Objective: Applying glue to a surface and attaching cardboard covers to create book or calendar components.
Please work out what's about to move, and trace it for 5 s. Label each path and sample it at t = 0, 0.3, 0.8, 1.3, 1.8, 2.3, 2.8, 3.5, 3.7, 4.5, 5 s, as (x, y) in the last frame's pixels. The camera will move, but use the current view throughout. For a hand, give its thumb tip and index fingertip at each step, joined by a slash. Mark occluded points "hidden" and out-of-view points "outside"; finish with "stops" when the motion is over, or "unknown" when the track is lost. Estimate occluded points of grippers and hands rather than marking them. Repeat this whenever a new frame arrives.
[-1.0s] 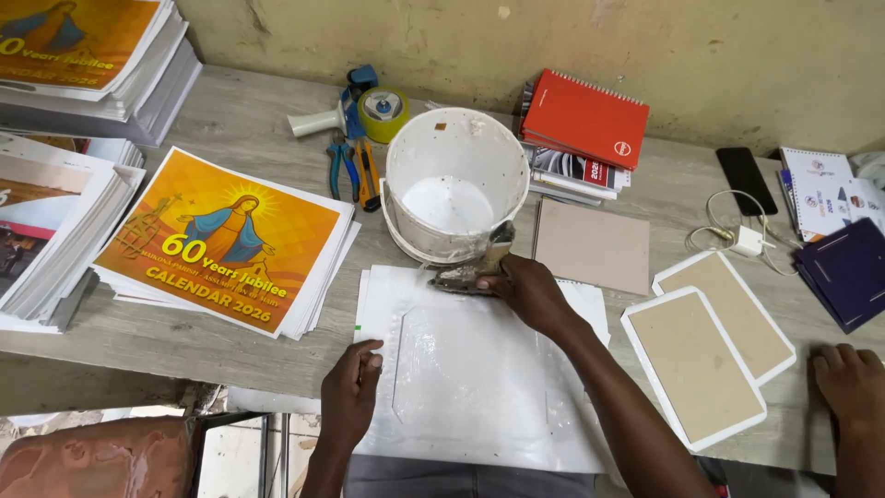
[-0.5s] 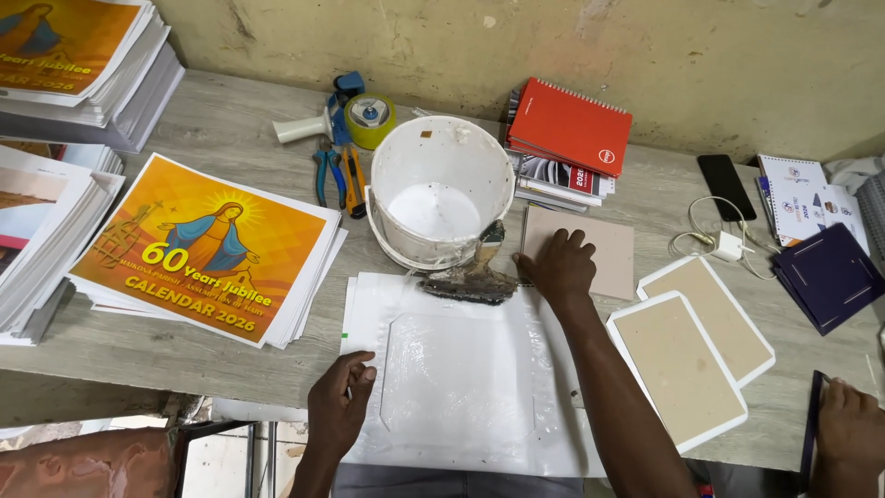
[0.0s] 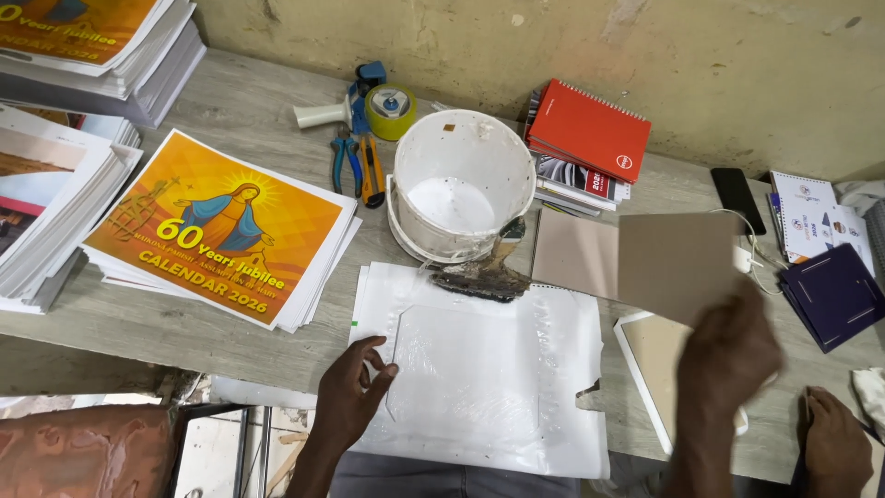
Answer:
brown cardboard sheet: (676, 267) (566, 373) (470, 375) (465, 371) stops
left hand: (393, 367)/(385, 340) (402, 384)/(397, 341) (391, 383)/(404, 345) stops
right hand: (737, 299)/(737, 277) (636, 408)/(650, 386) (530, 402)/(541, 385) (530, 399)/(533, 377) stops

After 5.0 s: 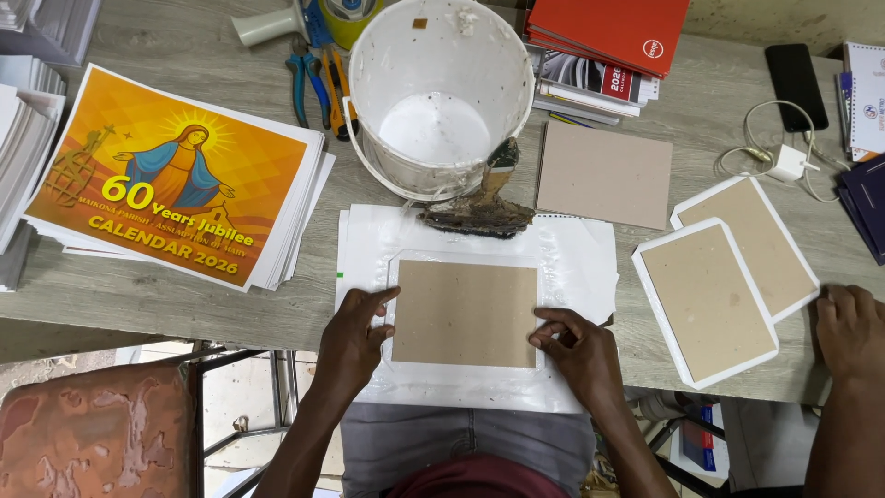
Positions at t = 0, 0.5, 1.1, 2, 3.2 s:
left hand: (386, 328)/(397, 291) (385, 327)/(397, 292) (387, 329)/(398, 292) (450, 314)/(451, 290) (431, 402)/(446, 393)
right hand: (532, 339)/(536, 311) (534, 339)/(534, 313) (533, 338)/(534, 314) (443, 358)/(453, 325) (449, 383)/(450, 374)

